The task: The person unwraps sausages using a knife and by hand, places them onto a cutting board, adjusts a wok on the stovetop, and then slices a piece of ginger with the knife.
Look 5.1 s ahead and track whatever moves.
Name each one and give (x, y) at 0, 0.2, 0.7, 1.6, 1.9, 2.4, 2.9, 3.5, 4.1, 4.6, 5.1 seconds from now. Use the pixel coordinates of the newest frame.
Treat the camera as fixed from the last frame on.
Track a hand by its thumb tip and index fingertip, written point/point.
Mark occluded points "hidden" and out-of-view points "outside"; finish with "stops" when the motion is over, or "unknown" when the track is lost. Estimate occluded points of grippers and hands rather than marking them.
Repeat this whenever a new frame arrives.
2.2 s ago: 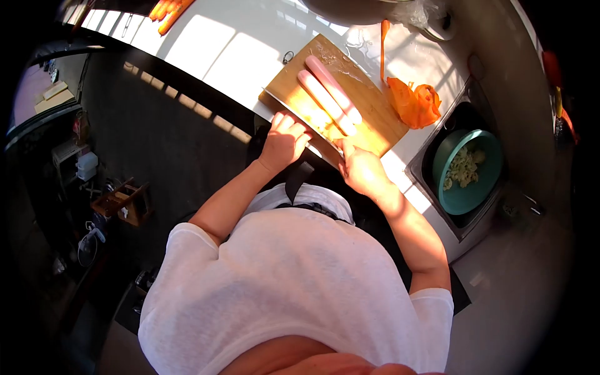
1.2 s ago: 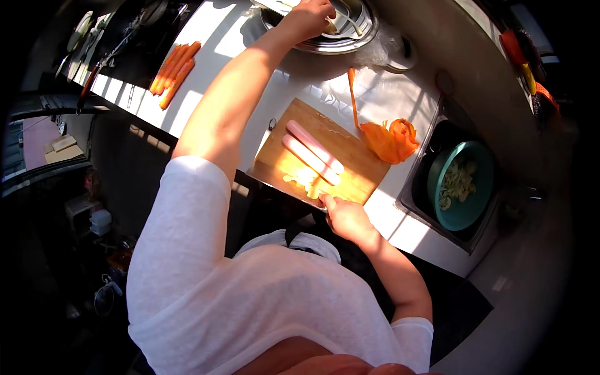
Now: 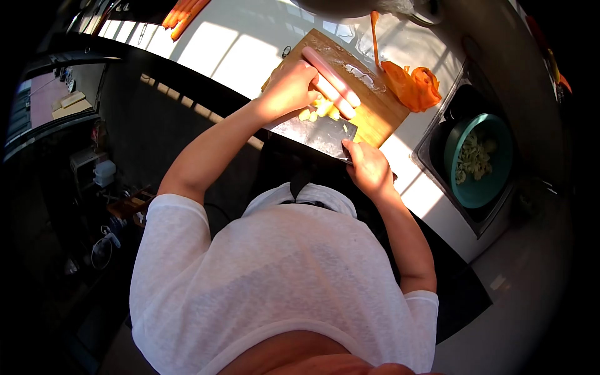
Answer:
steel cleaver: (314, 132) (313, 132) (322, 138) (353, 127) (353, 126) (351, 128) (331, 114) (332, 111) (322, 108) (320, 103) (318, 101)
pile of cut ginger: (320, 111) (319, 111) (324, 110) (325, 110) (325, 108) (324, 105) (315, 104) (314, 105) (311, 104) stops
left hand: (317, 93)/(312, 83) (315, 98)/(315, 96) (317, 112)/(320, 106) (322, 119)/(324, 114) (323, 120)/(323, 114) (322, 120)/(325, 113) (319, 125)/(322, 119) (315, 117)/(313, 115) (312, 116)/(311, 116) (309, 114)/(307, 113) (308, 112)/(306, 110)
right hand: (353, 166)/(349, 143) (355, 167)/(349, 145) (360, 168)/(357, 151) (382, 185)/(385, 171) (385, 183)/(387, 168) (380, 182)/(383, 167) (363, 160)/(364, 144) (363, 155)/(367, 142) (349, 147)/(355, 137) stops

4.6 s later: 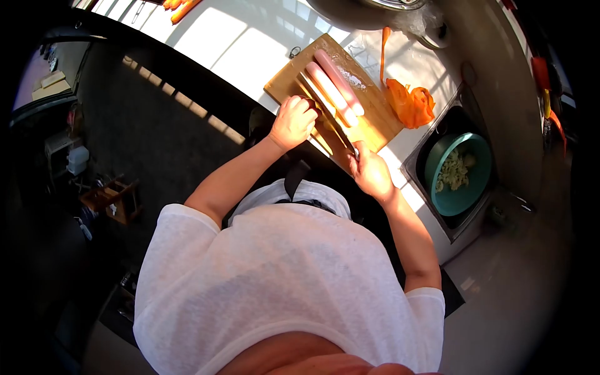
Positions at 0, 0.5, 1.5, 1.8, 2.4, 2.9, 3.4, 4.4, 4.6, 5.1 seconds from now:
steel cleaver: (325, 112) (324, 110) (312, 119) (318, 144) (326, 144) (337, 153) (376, 150) (316, 149) (311, 140) (302, 136)
pile of cut ginger: (314, 108) (314, 110) (324, 113) (324, 113) (335, 118) (331, 115) (326, 111) (326, 111) (328, 114) (329, 121)
left hand: (312, 121)/(312, 120) (312, 119)/(312, 118) (288, 106)/(294, 103) (307, 129)/(321, 134) (328, 114)/(335, 113) (328, 125)/(339, 126) (328, 80)/(341, 76) (312, 100)/(327, 99) (314, 102)/(328, 99) (317, 99)/(336, 99)
right hand: (351, 157)/(356, 148) (349, 155)/(355, 147) (344, 161)/(346, 147) (349, 169)/(349, 151) (358, 170)/(359, 159) (368, 183)/(368, 168) (351, 195)/(352, 191) (278, 170)/(279, 168) (272, 164)/(273, 162) (265, 163)/(266, 161)

